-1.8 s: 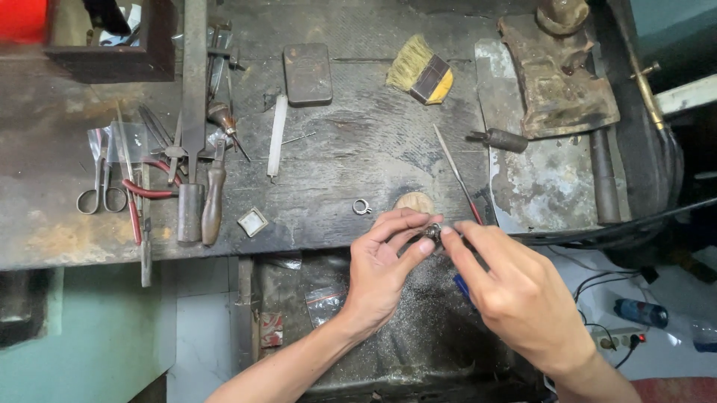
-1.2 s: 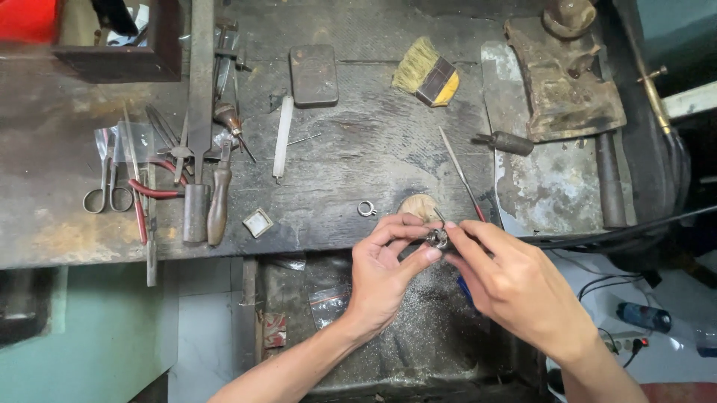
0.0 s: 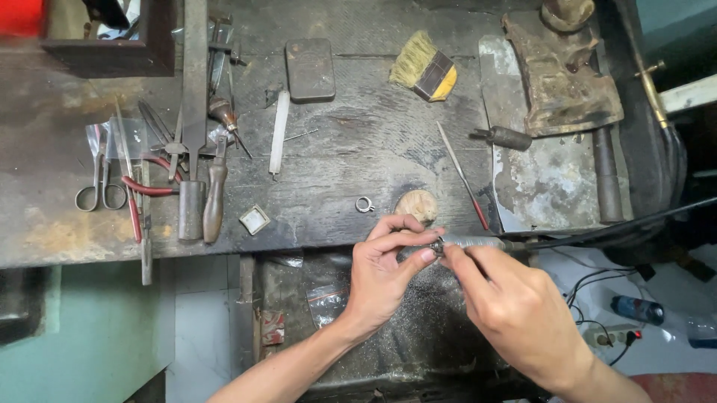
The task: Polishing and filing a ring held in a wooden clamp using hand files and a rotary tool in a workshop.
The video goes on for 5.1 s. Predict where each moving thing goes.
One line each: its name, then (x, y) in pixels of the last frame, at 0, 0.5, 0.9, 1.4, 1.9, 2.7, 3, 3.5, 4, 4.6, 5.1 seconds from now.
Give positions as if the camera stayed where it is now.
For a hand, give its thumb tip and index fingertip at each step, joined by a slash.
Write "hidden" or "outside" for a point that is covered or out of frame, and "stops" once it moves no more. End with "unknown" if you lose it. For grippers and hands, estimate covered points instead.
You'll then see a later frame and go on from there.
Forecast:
silver rotary tool handpiece: (475, 244) (476, 244) (474, 242) (476, 241) (455, 243) (490, 284) (538, 248) (499, 180) (492, 187) stops
T-shaped metal chuck key: (441, 244) (448, 250) (446, 243) (446, 244) (456, 182) (351, 85) stops
silver ring: (364, 205) (364, 205) (364, 205) (364, 205) (364, 205) (364, 205) (370, 194) (422, 172) stops
left hand: (434, 255)/(434, 239) (438, 256)/(429, 261) (438, 251)/(428, 254) (437, 245)/(428, 250) (427, 244)/(423, 241) (447, 321)/(440, 292) (372, 203)/(373, 186) (418, 177)/(429, 167) (417, 174)/(422, 169) stops
right hand: (465, 269)/(449, 249) (461, 259)/(460, 254) (463, 244)/(461, 249) (462, 244)/(461, 255) (447, 190)/(455, 170) (481, 293)/(457, 264) (516, 240)/(518, 229) (479, 178)/(479, 168) (468, 190)/(490, 174) (468, 189)/(473, 175) (469, 186)/(475, 172)

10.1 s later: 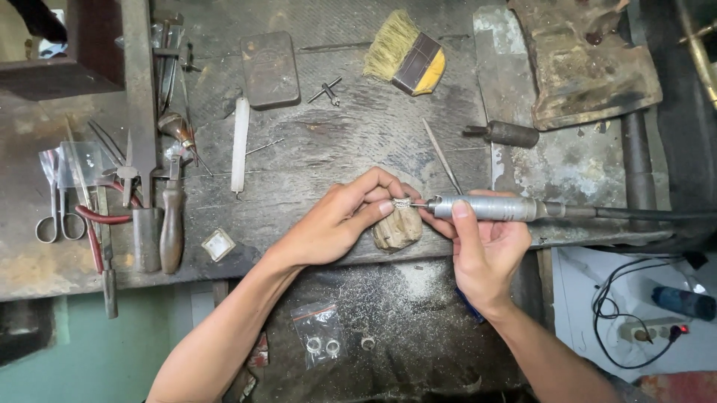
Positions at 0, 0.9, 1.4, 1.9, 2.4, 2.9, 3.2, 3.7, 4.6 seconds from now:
left hand: (391, 203)/(406, 198) (392, 202)/(409, 198) (396, 204)/(410, 204) (393, 202)/(409, 202) (393, 202)/(410, 203) (393, 206)/(423, 192) (396, 210)/(400, 186) (399, 213)/(403, 199) (398, 209)/(404, 199)
right hand: (459, 206)/(470, 193) (461, 204)/(470, 192) (462, 205)/(472, 193) (460, 206)/(472, 193) (463, 206)/(473, 193) (479, 211)/(488, 195) (471, 211)/(482, 196) (458, 209)/(471, 194) (456, 206)/(469, 193)

